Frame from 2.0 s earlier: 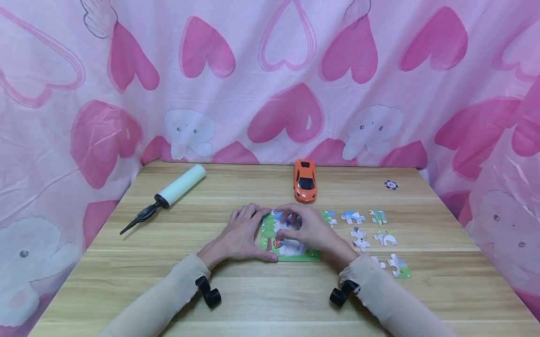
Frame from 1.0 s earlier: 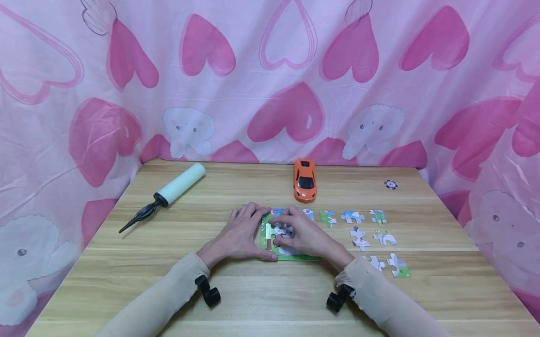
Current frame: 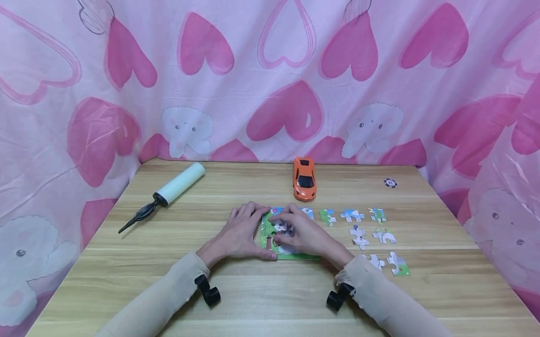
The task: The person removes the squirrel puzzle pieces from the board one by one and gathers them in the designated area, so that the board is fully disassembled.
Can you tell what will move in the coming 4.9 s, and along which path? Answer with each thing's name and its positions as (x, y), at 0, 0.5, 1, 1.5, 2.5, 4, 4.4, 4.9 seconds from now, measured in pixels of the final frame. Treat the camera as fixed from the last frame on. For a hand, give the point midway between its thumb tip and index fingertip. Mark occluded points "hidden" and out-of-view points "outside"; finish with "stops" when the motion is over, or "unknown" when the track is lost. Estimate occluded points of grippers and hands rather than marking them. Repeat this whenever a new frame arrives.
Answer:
green puzzle piece with squirrel face: (276, 227) (281, 217) (296, 199) (309, 187) (333, 205) (332, 235) stops
right hand: (272, 231) (280, 218) (294, 202) (308, 188) (330, 206) (330, 239) (330, 236) (331, 223)

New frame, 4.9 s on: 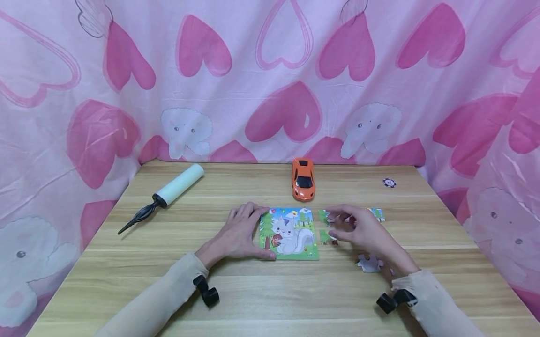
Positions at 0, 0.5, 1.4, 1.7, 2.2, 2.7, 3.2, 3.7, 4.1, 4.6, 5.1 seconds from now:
corner puzzle piece with tree trunk and acorn: (271, 245) (271, 245) (271, 245) (271, 245) (271, 245) (271, 245) (272, 244) (273, 242) (279, 227) (296, 208) (318, 200)
right hand: (329, 223) (312, 218) (279, 230) (277, 239) (274, 244) (274, 246) (273, 246) (275, 242) (281, 228) (298, 207) (320, 200)

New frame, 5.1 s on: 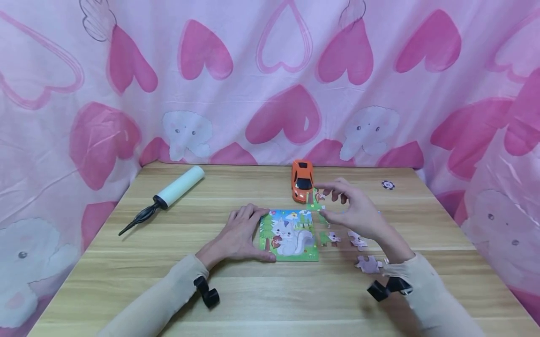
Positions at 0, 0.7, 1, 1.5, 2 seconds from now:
corner puzzle piece with tree trunk and acorn: (317, 201) (348, 214) (336, 232) (334, 257) (334, 262)
right hand: (319, 201) (342, 216) (342, 234) (337, 258) (337, 264)

